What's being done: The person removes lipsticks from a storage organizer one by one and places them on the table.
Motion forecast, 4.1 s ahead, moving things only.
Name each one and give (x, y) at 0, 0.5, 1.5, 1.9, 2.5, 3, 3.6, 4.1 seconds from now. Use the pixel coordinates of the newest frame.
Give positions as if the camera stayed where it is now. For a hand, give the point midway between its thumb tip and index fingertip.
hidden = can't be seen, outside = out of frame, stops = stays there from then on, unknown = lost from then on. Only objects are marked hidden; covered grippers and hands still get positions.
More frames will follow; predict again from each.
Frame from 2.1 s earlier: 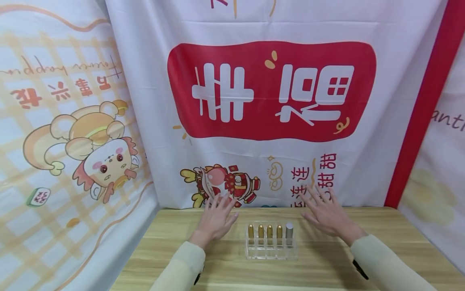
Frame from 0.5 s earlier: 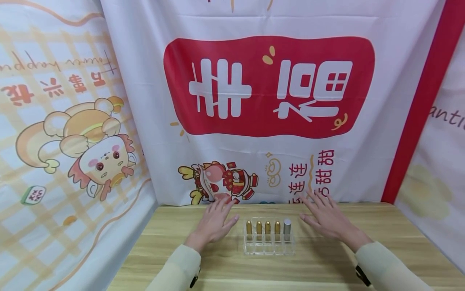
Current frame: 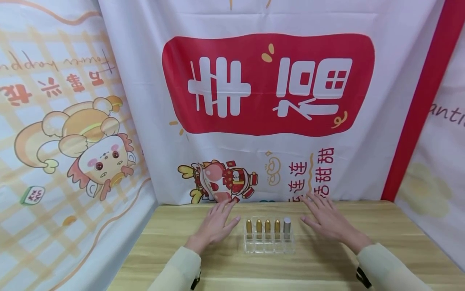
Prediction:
left hand: (234, 207) (235, 210) (241, 219) (242, 222) (245, 224) (247, 225) stops
right hand: (296, 205) (294, 205) (289, 209) (287, 211) (284, 215) (283, 218) stops

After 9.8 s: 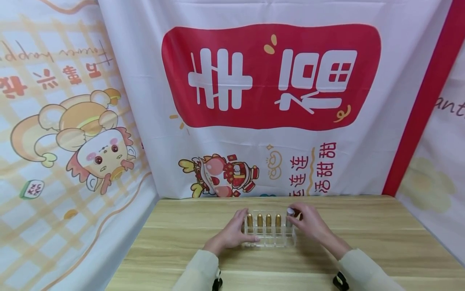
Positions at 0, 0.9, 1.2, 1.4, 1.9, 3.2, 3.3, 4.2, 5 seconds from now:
silver lipstick tube: (289, 217) (290, 216) (290, 215) (290, 215) (292, 214) (295, 212) (295, 212) (296, 210) (300, 208)
right hand: (283, 215) (283, 214) (283, 213) (284, 213) (285, 213) (287, 210) (287, 209) (290, 207) (293, 206)

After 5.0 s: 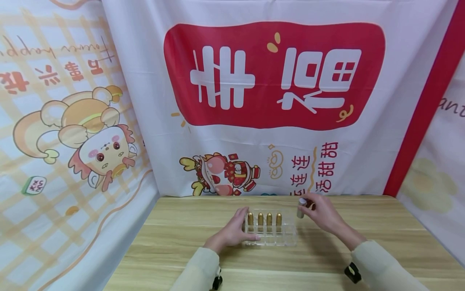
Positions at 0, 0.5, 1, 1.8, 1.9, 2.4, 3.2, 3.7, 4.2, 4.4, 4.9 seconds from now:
silver lipstick tube: (302, 208) (305, 208) (309, 209) (310, 211) (310, 211) (308, 214) (307, 218) (305, 221) stops
right hand: (294, 205) (298, 206) (302, 206) (303, 208) (303, 208) (302, 211) (300, 215) (299, 217) stops

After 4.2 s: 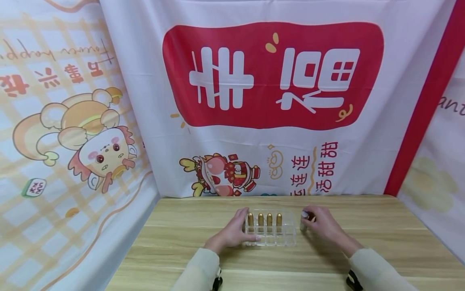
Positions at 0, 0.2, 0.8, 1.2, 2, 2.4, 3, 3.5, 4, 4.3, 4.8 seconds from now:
right hand: (298, 218) (297, 218) (298, 219) (298, 216) (300, 211) (300, 209) (298, 207) (294, 207) (287, 208) (282, 209) (279, 212)

